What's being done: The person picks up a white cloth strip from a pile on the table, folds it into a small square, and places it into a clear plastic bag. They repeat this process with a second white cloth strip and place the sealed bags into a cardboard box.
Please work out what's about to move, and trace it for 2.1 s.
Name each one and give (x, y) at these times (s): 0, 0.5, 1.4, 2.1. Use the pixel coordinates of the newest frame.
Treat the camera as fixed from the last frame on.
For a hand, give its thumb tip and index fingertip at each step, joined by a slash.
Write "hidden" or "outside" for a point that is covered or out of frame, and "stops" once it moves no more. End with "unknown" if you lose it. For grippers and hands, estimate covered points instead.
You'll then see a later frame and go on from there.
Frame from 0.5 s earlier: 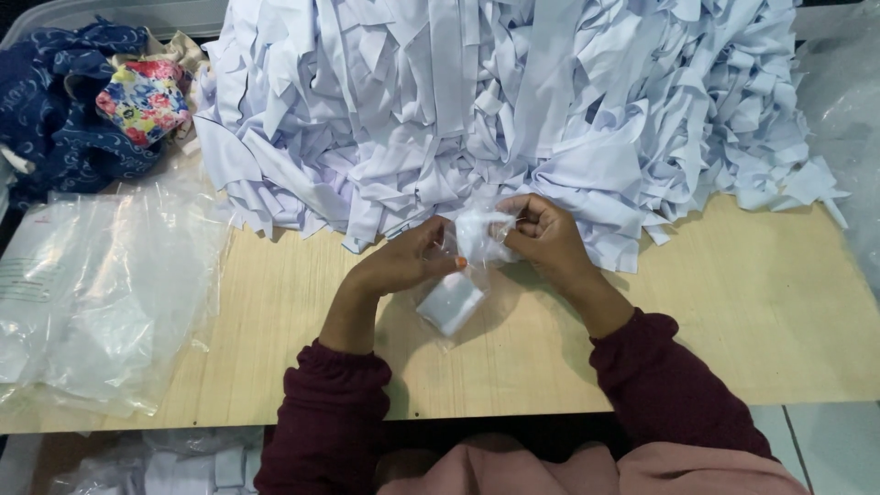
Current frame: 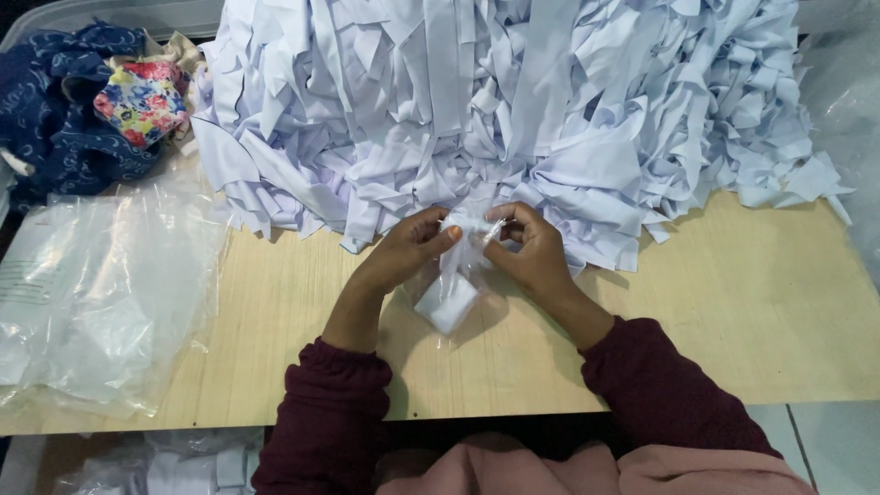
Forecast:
folded white cloth strip: (467, 232) (462, 247) (449, 261) (443, 260)
left hand: (463, 227)/(468, 226) (467, 230)/(476, 227) (463, 226)/(465, 211) (452, 219)/(456, 204)
right hand: (483, 239)/(488, 212) (473, 250)/(482, 226) (476, 234)/(476, 260) (469, 234)/(470, 248)

